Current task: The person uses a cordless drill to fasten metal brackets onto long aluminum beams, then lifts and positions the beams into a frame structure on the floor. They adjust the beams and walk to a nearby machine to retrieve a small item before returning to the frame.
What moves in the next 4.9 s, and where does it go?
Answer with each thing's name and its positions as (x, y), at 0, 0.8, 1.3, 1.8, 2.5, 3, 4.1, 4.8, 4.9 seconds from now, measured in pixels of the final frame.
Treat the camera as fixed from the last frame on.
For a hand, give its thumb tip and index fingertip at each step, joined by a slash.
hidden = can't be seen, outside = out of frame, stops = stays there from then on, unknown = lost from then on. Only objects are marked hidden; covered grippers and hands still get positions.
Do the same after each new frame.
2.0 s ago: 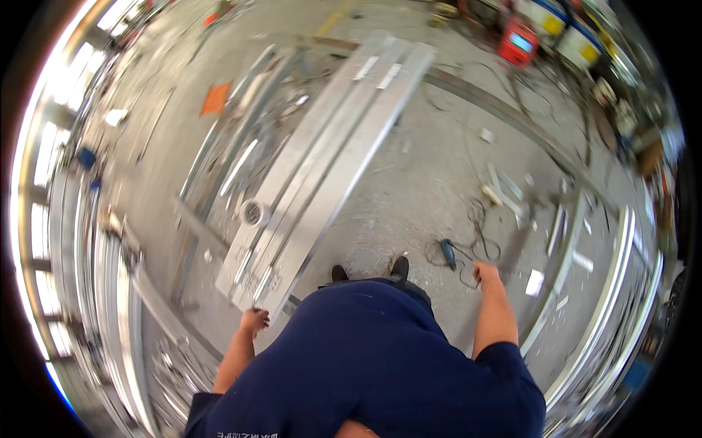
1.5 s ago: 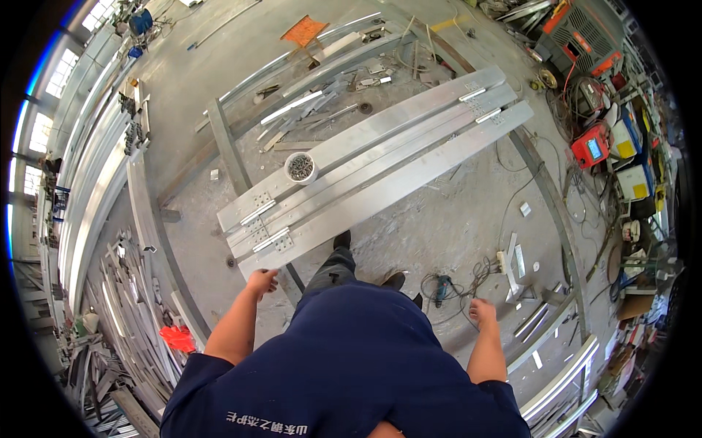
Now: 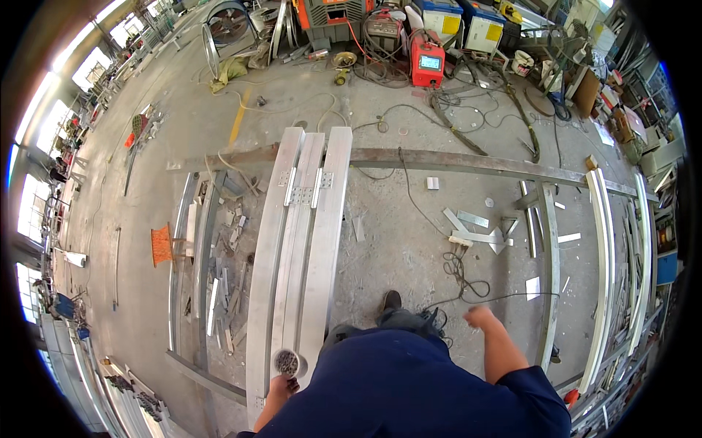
white tub of screws: (288, 364) (389, 193) (385, 204) hidden hidden hidden hidden hidden hidden
wide aluminum beam with hinges: (321, 252) (321, 252) (321, 252) (321, 252) (321, 252) (370, 311) (371, 337) (374, 317) (374, 317)
left hand: (285, 377)/(287, 377) (377, 220)/(376, 228) (284, 234)/(267, 240) (286, 231)/(264, 235) (287, 233)/(266, 238) (288, 233)/(267, 237) (291, 226)/(271, 233) stops
right hand: (457, 316)/(462, 318) (404, 213)/(403, 214) (404, 213)/(405, 216) (368, 209)/(370, 209) (365, 219)/(364, 225) (345, 207)/(345, 210) (360, 193)/(359, 203) (298, 200)/(292, 200) (269, 205)/(262, 201)

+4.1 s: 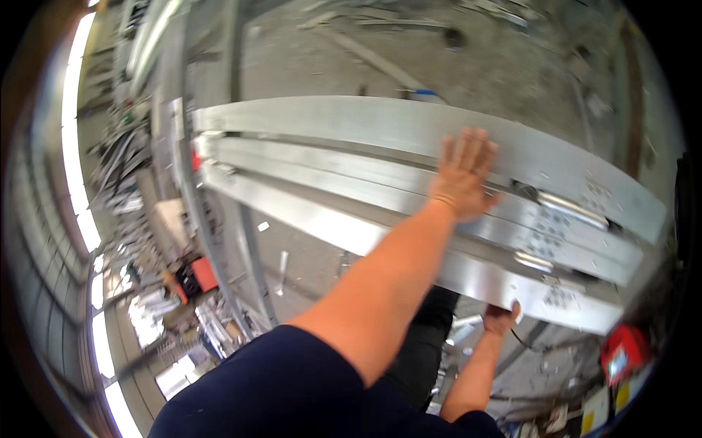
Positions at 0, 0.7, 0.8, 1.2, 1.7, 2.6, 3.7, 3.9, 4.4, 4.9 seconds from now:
wide aluminum beam with hinges: (367, 120) (367, 120) (367, 120) (367, 120) (353, 124) (307, 117) (313, 57) (318, 52) stops
wide aluminum beam with hinges: (346, 230) (366, 236) stops
left hand: (496, 192)/(488, 141) (502, 192)/(492, 144) (504, 192)/(494, 144) (503, 200)/(495, 150) (312, 151)/(279, 154) (316, 151)/(289, 153) (319, 150)/(290, 153) (320, 153)/(291, 154) (322, 157)/(290, 157) unknown
right hand: (517, 302)/(510, 283) (531, 263)/(540, 235) (545, 174)/(558, 150) (500, 118)/(514, 109) (514, 122)/(526, 115) (376, 145)/(361, 91) (390, 69)/(371, 23) (393, 64)/(372, 18) unknown

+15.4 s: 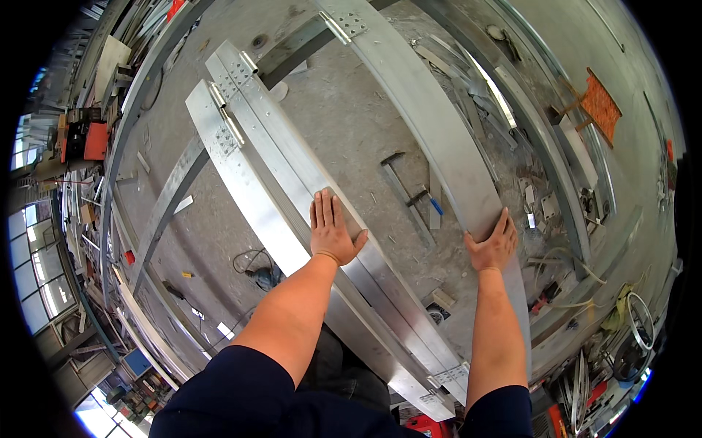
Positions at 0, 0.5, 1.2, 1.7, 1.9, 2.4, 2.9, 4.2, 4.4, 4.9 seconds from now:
wide aluminum beam with hinges: (465, 175) (467, 174) (462, 166) (464, 167) (465, 168) (478, 204) stops
right hand: (472, 234)/(508, 207) (472, 234)/(507, 208) (473, 240)/(508, 210) (476, 237)/(509, 209) (477, 235)/(510, 206) (393, 357)/(414, 345) (398, 366)/(394, 362) (407, 371)/(407, 368) (404, 372)/(404, 370) (388, 356)/(406, 348)

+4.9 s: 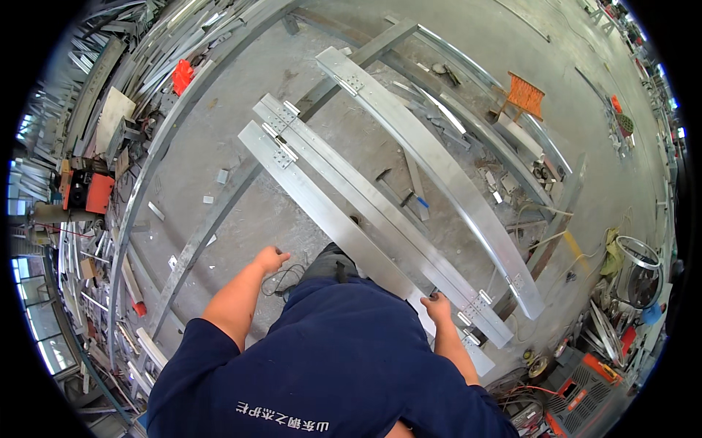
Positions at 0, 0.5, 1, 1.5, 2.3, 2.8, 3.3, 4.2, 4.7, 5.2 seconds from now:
wide aluminum beam with hinges: (441, 161) (441, 161) (441, 161) (441, 161) (441, 161) (441, 161) (441, 161) (441, 161) (446, 174) (440, 171)
wide aluminum beam with hinges: (356, 243) (353, 240) (340, 237) (338, 240) (431, 171) (470, 123) (450, 116) (468, 122) (477, 138) (470, 132)
left hand: (289, 256)/(281, 261) (271, 267)/(263, 267) (271, 245)/(262, 242) (280, 241)/(271, 218) (366, 181)/(388, 145) (261, 252)/(245, 244) (311, 198)/(301, 196) (364, 184)/(359, 173) (410, 151)/(421, 134) (411, 153)/(418, 136)
right hand: (422, 300)/(433, 294) (392, 289)/(408, 270) (361, 274)/(377, 247) (369, 286)/(381, 260) (466, 264)/(490, 225) (492, 187)/(510, 154) (479, 167)/(490, 138) (474, 147)/(485, 126) (483, 152)/(487, 132) (480, 150)/(483, 129)

